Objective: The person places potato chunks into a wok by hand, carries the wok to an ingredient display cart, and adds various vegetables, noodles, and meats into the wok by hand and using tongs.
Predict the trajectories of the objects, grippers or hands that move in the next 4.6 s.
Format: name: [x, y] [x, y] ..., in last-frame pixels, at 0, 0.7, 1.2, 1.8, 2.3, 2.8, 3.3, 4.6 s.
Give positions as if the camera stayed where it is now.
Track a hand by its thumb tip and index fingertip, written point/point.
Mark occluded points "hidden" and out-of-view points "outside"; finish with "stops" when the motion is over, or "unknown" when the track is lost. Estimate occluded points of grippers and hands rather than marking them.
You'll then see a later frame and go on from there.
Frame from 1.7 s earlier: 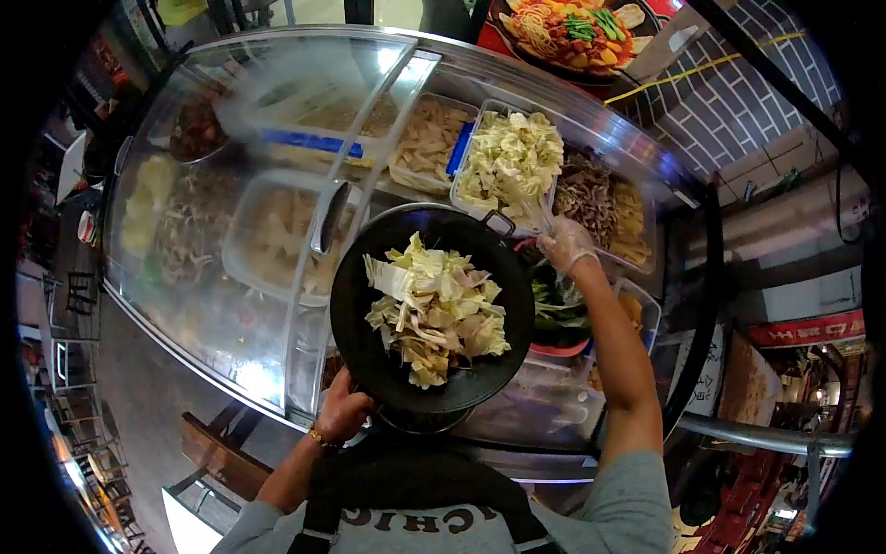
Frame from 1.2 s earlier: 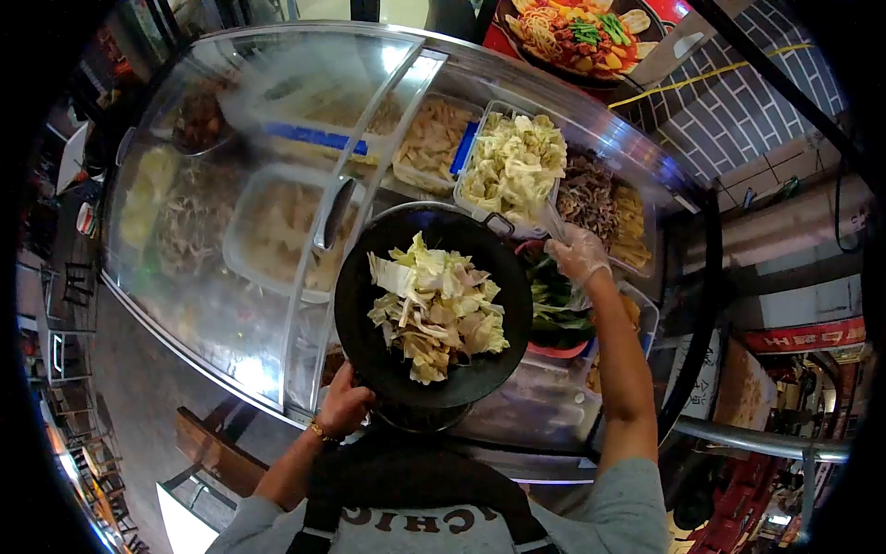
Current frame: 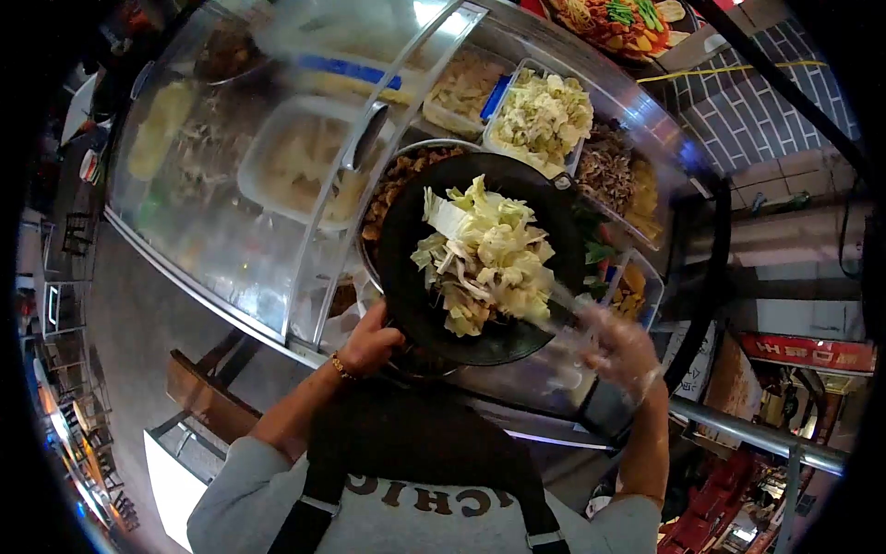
black wok: [479, 259] [389, 357] [284, 375] [337, 348] [343, 352] [341, 348] [331, 341] [325, 352]
metal tongs: [561, 313] [539, 365] [508, 273] [459, 257] [459, 271] [489, 277] [470, 261] [460, 260]
left hand: [396, 341]/[413, 309] [338, 452]/[338, 410] [285, 486]/[268, 447] [304, 459]/[299, 417] [305, 452]/[301, 409] [300, 447]/[297, 404] [300, 453]/[289, 410] [294, 455]/[287, 412]
right hand: [576, 358]/[584, 307] [564, 417]/[563, 361] [521, 307]/[538, 275] [477, 282]/[487, 268] [479, 327]/[484, 305] [524, 331]/[515, 267] [482, 281]/[494, 253] [474, 301]/[482, 297]

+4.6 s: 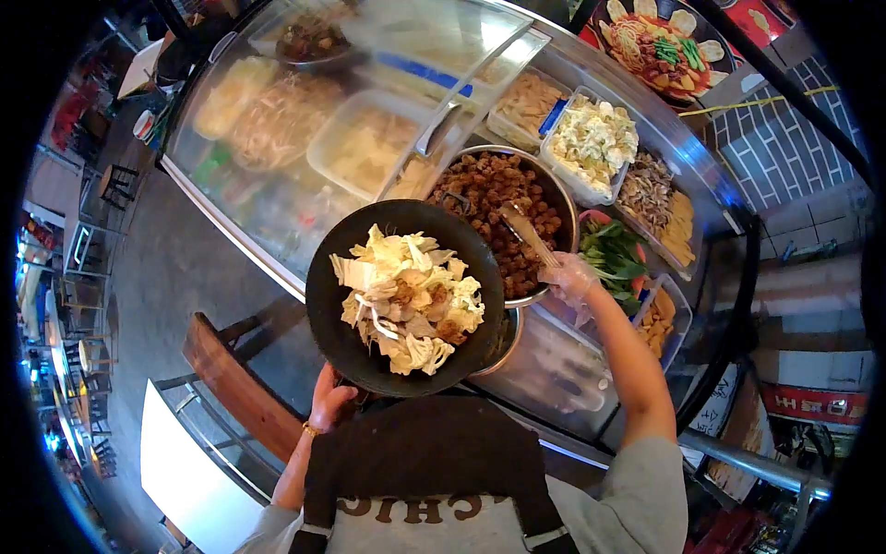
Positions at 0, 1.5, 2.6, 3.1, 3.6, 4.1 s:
metal tongs: [533, 240] [523, 245] [513, 182] [493, 176] [496, 200] [513, 197]
left hand: [350, 392]/[350, 351] [348, 387]/[347, 347] [355, 372]/[364, 332] [360, 378]/[362, 332] [360, 375]/[363, 332] [356, 371]/[361, 328]
right hand: [541, 275]/[547, 275] [539, 258]/[542, 252] [543, 203]/[544, 170] [526, 187]/[518, 166] [522, 201]/[516, 190] [540, 223]/[540, 206]

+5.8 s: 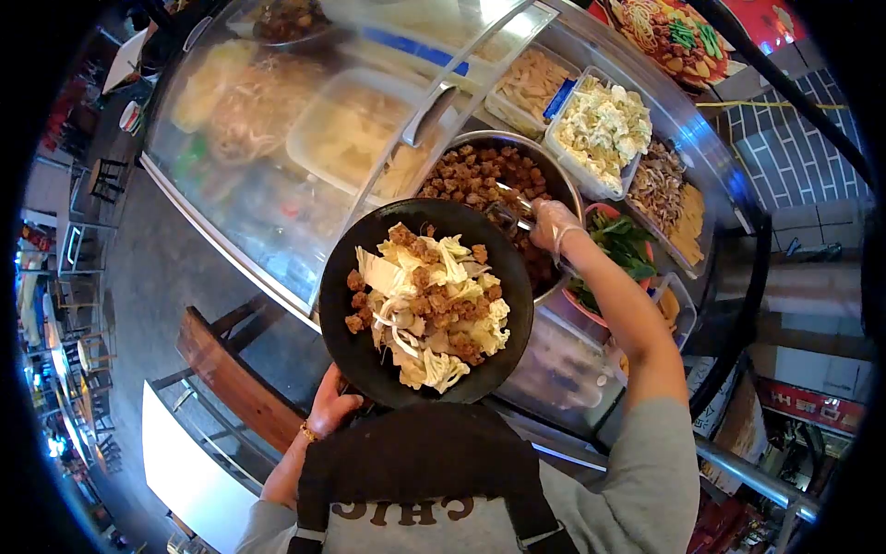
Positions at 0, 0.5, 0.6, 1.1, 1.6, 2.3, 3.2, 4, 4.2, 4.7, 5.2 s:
black wok: [425, 302] [424, 304] [424, 305] [449, 307] [469, 296] [493, 308] [474, 297] [483, 299] [483, 302] [455, 313] [404, 343]
metal tongs: [518, 211] [526, 218] [534, 210] [488, 320] [658, 292] [727, 297] [724, 271] [753, 280] [730, 313] [612, 288] [440, 450]
portion of brown meat chunks: [494, 202] [501, 210] [514, 191] [442, 335] [484, 302] [486, 315] [481, 304] [498, 307] [500, 313] hidden hidden
bunch of tofu skin strips: [689, 219] [689, 219] [689, 219] [689, 219] [689, 219] [689, 219] [686, 220] [721, 224] [665, 220] [513, 247] [451, 250]
left hand: [358, 402]/[358, 351] [360, 402]/[361, 351] [359, 400]/[361, 349] [381, 389]/[392, 344] [388, 395]/[392, 347] [394, 421]/[404, 372] [361, 377]/[381, 334] [372, 397]/[388, 344] [374, 396]/[392, 341] [352, 404]/[372, 349] [306, 421]/[322, 381]
right hand: [539, 224]/[539, 217] [547, 234]/[548, 221] [560, 238]/[560, 222] [542, 352]/[541, 310] [638, 340]/[637, 302] [728, 319]/[745, 298] [736, 302]/[737, 287] [743, 309]/[751, 291] [727, 362]/[737, 316] [643, 361]/[650, 295] [508, 486]/[515, 435]

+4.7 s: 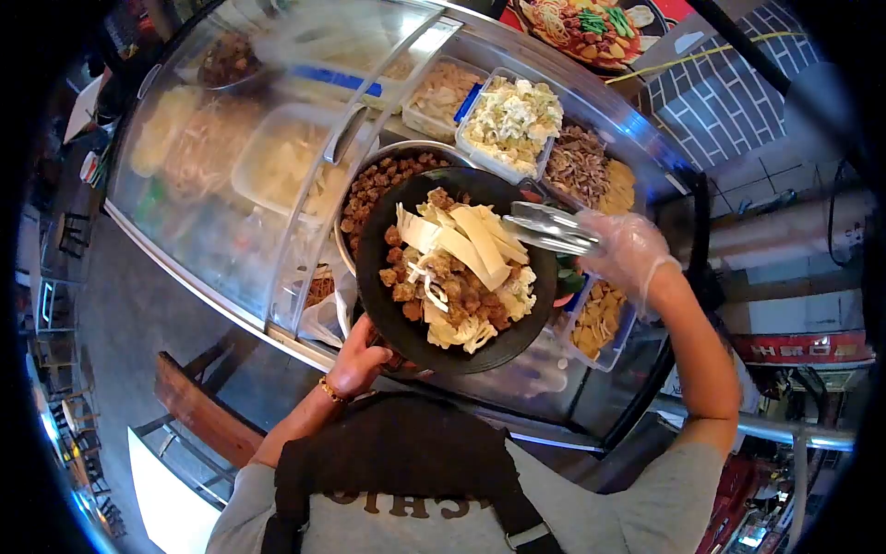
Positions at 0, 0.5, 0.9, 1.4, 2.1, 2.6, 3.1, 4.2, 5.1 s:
black wok: [455, 270] [425, 296] [380, 278] [375, 269] [380, 268] [382, 268] [382, 278] [399, 285] [418, 289]
metal tongs: [554, 230] [470, 362] [566, 281] [563, 266] [626, 254] [427, 220] [414, 339] [498, 216] [614, 394]
bunch of tofu skin strips: [471, 242] [422, 252] [359, 239] [355, 243] [375, 244] [389, 235] hidden hidden hidden
bunch of leafy greens: [553, 252] [553, 252] [553, 252] [538, 256] [587, 254] [410, 262] [408, 268] [413, 287] [414, 268]
left hand: [390, 356]/[397, 311] [353, 380]/[361, 344] [311, 380]/[314, 334] [310, 378]/[311, 331] [308, 371]/[313, 328] [303, 363]/[315, 318] [306, 369]/[322, 324] [288, 350]/[316, 306] [300, 362]/[322, 317]
right hand: [585, 269]/[578, 230] [524, 382]/[519, 332] [596, 298]/[593, 270] [586, 269]/[589, 268] [636, 284]/[639, 261] [476, 268]/[483, 221] [473, 377]/[468, 327] [529, 271]/[543, 244] [596, 408]/[617, 406]

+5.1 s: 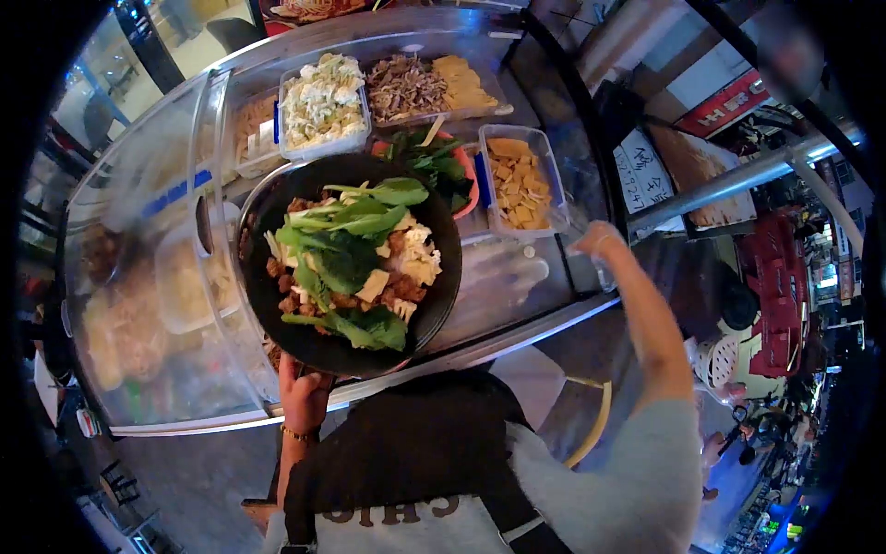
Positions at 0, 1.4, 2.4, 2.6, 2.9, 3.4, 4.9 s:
black wok: [350, 265] [405, 242] [422, 246] [404, 247] [368, 251] [358, 253] [323, 315]
metal tongs: [579, 229] [569, 197] [511, 267] [563, 162] [548, 200] [534, 192] [469, 159]
bunch of leafy greens: [345, 256] [398, 235] [418, 243] [390, 248] [354, 251] [342, 257] [319, 305]
portion of tofu pieces: [522, 188] [551, 178] [443, 218] [415, 220] [366, 224] [347, 226] [325, 279]
portion of tofu pieces: hidden hidden hidden [525, 194] [525, 194] [521, 184] [295, 366]
left hand: [314, 380]/[305, 337] [378, 355]/[365, 315] [395, 361]/[383, 318] [378, 366]/[364, 323] [356, 377]/[340, 337] [360, 377]/[338, 342] [347, 421]/[320, 378]
right hand: [573, 249]/[591, 236] [568, 217]/[574, 211] [564, 269]/[533, 220] [588, 200]/[584, 163] [555, 214]/[563, 199] [544, 205]/[543, 196] [478, 237]/[462, 180]

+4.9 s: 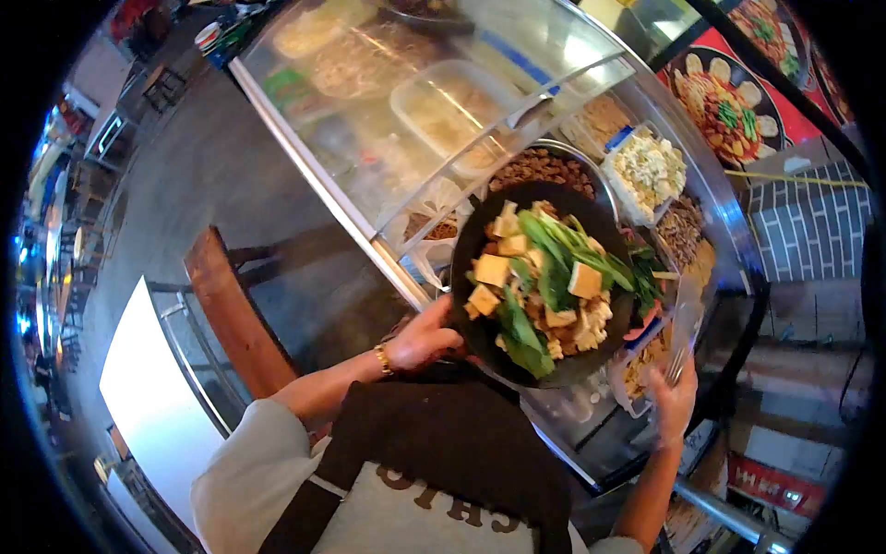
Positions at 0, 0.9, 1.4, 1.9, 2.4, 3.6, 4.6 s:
black wok: [543, 284] [331, 176] [321, 183] [333, 196] [333, 194] [325, 195] [329, 206]
metal tongs: [682, 332] [569, 227] [567, 229] [567, 229] [567, 229] hidden hidden
bunch of leafy greens: [550, 277] [312, 167] [307, 182] [320, 193] [315, 187] [318, 192] [304, 256]
portion of tofu pieces: [584, 280] [327, 143] [325, 154] [340, 169] [334, 163] [341, 166] hidden
portion of tofu pieces: [490, 277] [268, 211] [263, 220] [273, 229] [271, 227] [271, 224] [268, 208]
bundle of noodles: [431, 226] [431, 226] [431, 232] [432, 238] [433, 244] [444, 150] [278, 160]
left hand: [457, 343]/[474, 298] [268, 273]/[272, 232] [265, 281]/[269, 244] [272, 293]/[278, 255] [270, 287]/[275, 250] [270, 283]/[277, 245] [244, 276]/[268, 236]
right hand: [648, 373]/[673, 338] [552, 235]/[585, 203] [430, 233]/[426, 234] [419, 226]/[419, 223] [430, 245]/[431, 236] [478, 140]/[483, 116] [317, 154]/[372, 132]

